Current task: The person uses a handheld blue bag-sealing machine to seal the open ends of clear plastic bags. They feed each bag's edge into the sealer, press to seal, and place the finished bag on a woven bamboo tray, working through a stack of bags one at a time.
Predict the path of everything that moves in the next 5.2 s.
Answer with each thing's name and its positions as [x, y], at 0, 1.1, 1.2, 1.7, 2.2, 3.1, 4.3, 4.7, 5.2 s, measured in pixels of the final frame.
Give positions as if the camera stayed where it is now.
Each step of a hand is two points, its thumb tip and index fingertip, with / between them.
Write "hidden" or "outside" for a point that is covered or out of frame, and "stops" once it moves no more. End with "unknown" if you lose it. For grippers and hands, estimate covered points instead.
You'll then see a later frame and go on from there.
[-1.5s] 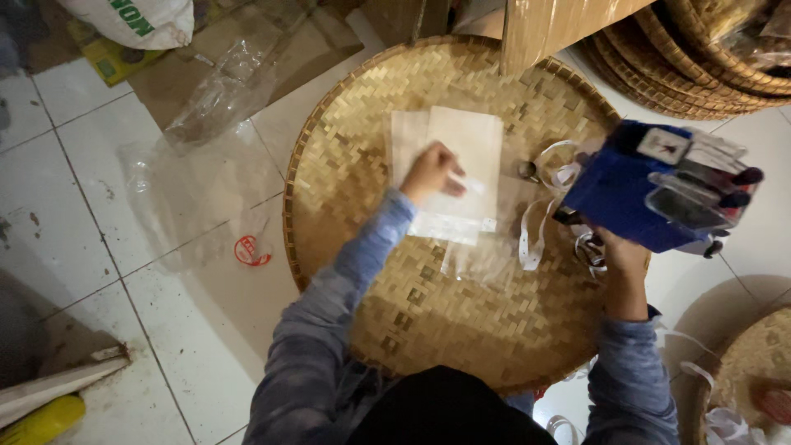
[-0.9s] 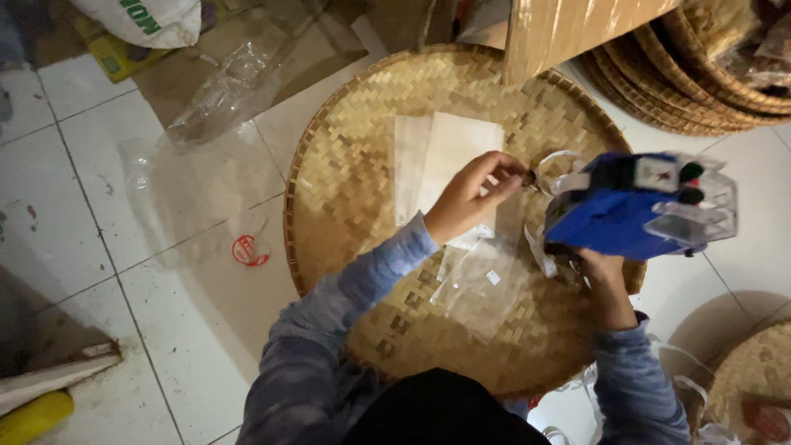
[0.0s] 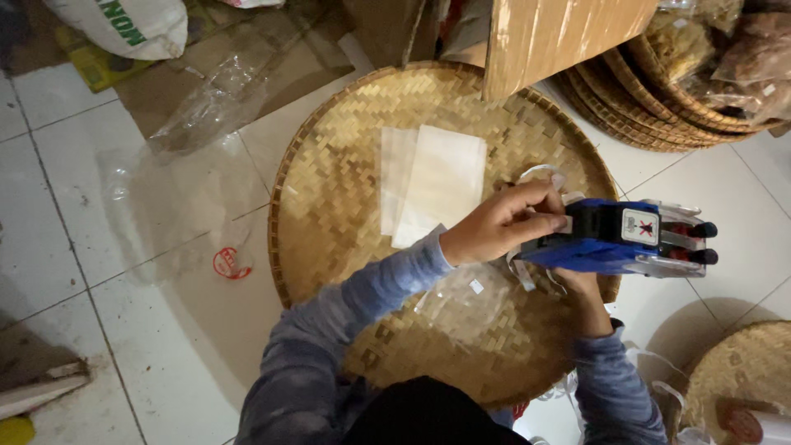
blue handheld label gun: [614, 237] [623, 243] [616, 245] [595, 241] [592, 231] [590, 228] [582, 230] [582, 227] [603, 227]
left hand: [557, 225]/[557, 223] [539, 207]/[540, 202] [536, 204]/[537, 201] [529, 210]/[524, 205] [495, 170]/[489, 167] [431, 153]/[421, 152] [429, 158]/[412, 144] [457, 119]/[455, 105] outside
right hand: [542, 229]/[532, 211] [548, 253]/[555, 229] [548, 254]/[555, 231] [547, 256]/[556, 224] [543, 250]/[559, 218] [546, 252]/[563, 223] [543, 251]/[559, 226] [544, 250]/[568, 219] [560, 252]/[585, 228]

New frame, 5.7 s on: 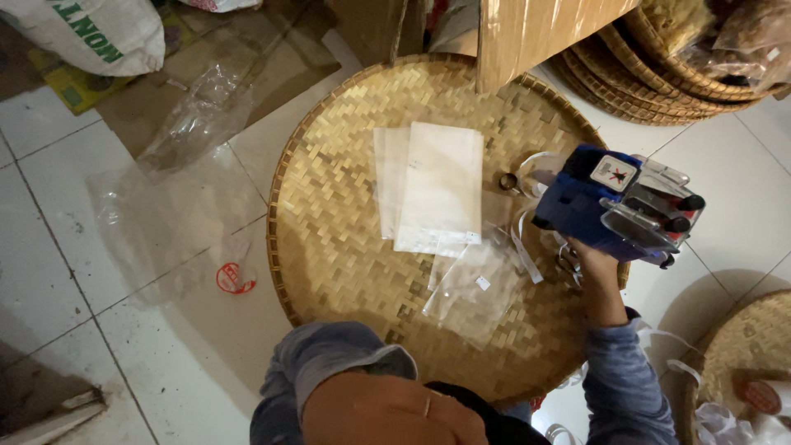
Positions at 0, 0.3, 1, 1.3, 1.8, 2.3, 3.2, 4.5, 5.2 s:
blue handheld label gun: [615, 206] [620, 205] [621, 205] [621, 202] [589, 174] [604, 171] [593, 173] [579, 198] [598, 185]
clear plastic bag: [440, 188] [440, 188] [440, 188] [440, 188] [440, 188] [446, 160] [471, 255] stops
left hand: outside outside outside outside [440, 166]/[391, 110] [436, 127]/[430, 129] [422, 159]/[396, 156] [500, 167]/[520, 173] [538, 169]/[546, 176]
right hand: [565, 231]/[587, 211] [566, 231]/[586, 212] [566, 231]/[587, 212] [566, 228]/[590, 208] [550, 206]/[577, 189] [559, 205]/[588, 187] [551, 207]/[571, 194] [536, 233]/[545, 202] [539, 229]/[550, 198]

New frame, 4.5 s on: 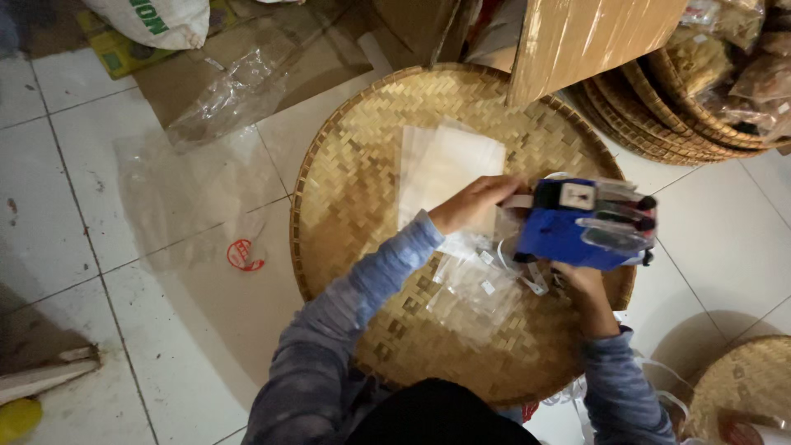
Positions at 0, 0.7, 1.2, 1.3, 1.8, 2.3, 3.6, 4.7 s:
blue handheld label gun: [583, 224] [604, 212] [613, 215] [614, 215] [598, 220] [586, 221] stops
left hand: [513, 183]/[531, 191] [550, 188]/[557, 196] [548, 195]/[555, 203] [549, 196]/[555, 203] [526, 165]/[525, 174] [524, 177]/[522, 178] [445, 171]/[437, 170] [432, 167]/[409, 156]
right hand: [538, 254]/[550, 225] [542, 249]/[556, 220] [550, 253]/[564, 215] [549, 252]/[563, 220] [545, 252]/[558, 225] [538, 250]/[551, 227] [546, 255]/[548, 241] [543, 252]/[553, 235]

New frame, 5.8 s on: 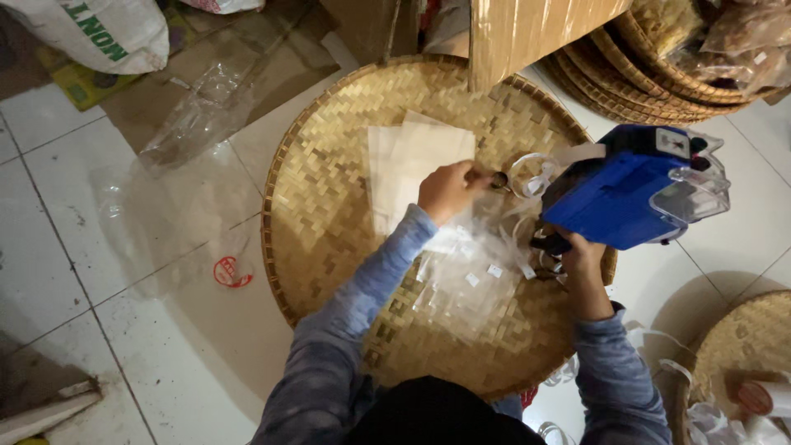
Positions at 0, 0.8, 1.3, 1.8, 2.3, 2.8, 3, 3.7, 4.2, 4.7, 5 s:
blue handheld label gun: [630, 187] [599, 208] [604, 206] [600, 198] [575, 201] [582, 203] [578, 206] [572, 205] [564, 203] [558, 204] [557, 203]
clear plastic bag: [476, 235] [474, 269] stops
left hand: [490, 181]/[480, 179] [538, 193]/[540, 197] [528, 192]/[537, 195] [523, 178]/[522, 169] [493, 158]/[492, 156] [438, 155]/[423, 157] [438, 164]/[404, 144] [436, 186]/[421, 167] [437, 189]/[420, 172] [429, 176]/[419, 173] [430, 173]/[403, 137]
right hand: [559, 224]/[566, 206] [539, 243]/[552, 201] [534, 241]/[545, 201] [540, 237]/[560, 194] [534, 232]/[542, 210] [541, 230]/[546, 218] [542, 235]/[549, 223] [536, 236]/[544, 219] [536, 230]/[539, 228] [533, 233]/[542, 209] [535, 233]/[539, 208]

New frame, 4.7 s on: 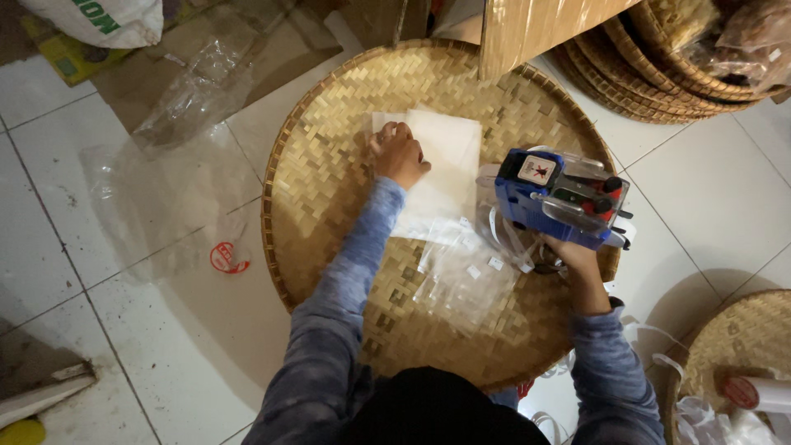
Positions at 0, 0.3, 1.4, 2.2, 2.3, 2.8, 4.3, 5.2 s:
blue handheld label gun: [559, 198] [558, 197] [558, 196] [615, 183] [605, 182] [573, 190] [600, 204] [577, 201]
clear plastic bag: [440, 172] [440, 172] [433, 157] [476, 210] [472, 223] [470, 252] stops
left hand: [431, 166]/[421, 162] [431, 163]/[405, 124] [389, 120]/[386, 101] [481, 166]/[471, 169] [482, 182]/[465, 160] [432, 133]/[404, 112] [527, 199]/[528, 200] [442, 134]/[432, 134]
right hand: [532, 226]/[543, 203] [535, 226]/[540, 202] [535, 226]/[545, 203] [554, 204]/[587, 181] [549, 203]/[587, 180] [537, 220]/[563, 193] [535, 238]/[542, 205] [534, 231]/[549, 202]

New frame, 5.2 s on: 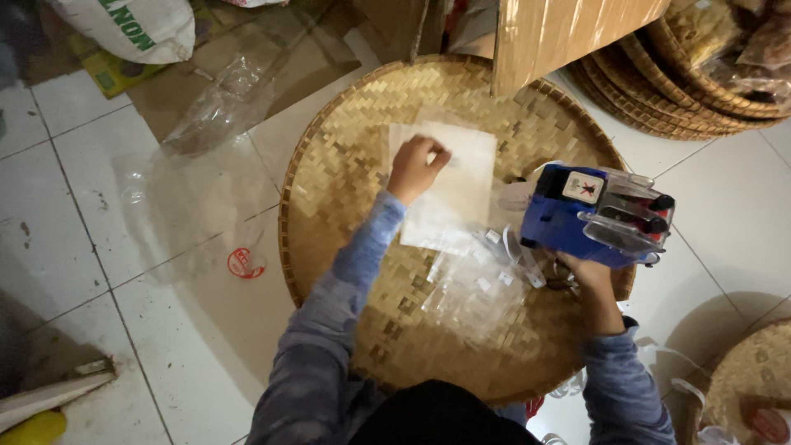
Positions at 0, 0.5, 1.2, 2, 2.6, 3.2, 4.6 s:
blue handheld label gun: [593, 216] [589, 216] [585, 215] [616, 213] [609, 221] [620, 226] [602, 222]
clear plastic bag: [451, 180] [451, 180] [447, 169] [478, 254] [478, 276] stops
left hand: [456, 147]/[446, 147] [450, 165]/[435, 161] [419, 136]/[409, 128] [482, 216]/[469, 198] [540, 187]/[540, 183] [555, 201]/[555, 206] [459, 146]/[449, 145]
right hand: [548, 246]/[564, 216] [547, 245]/[559, 224] [549, 244]/[556, 230] [553, 227]/[588, 200] [551, 248]/[568, 211] [552, 250]/[560, 226] [551, 245]/[559, 238]

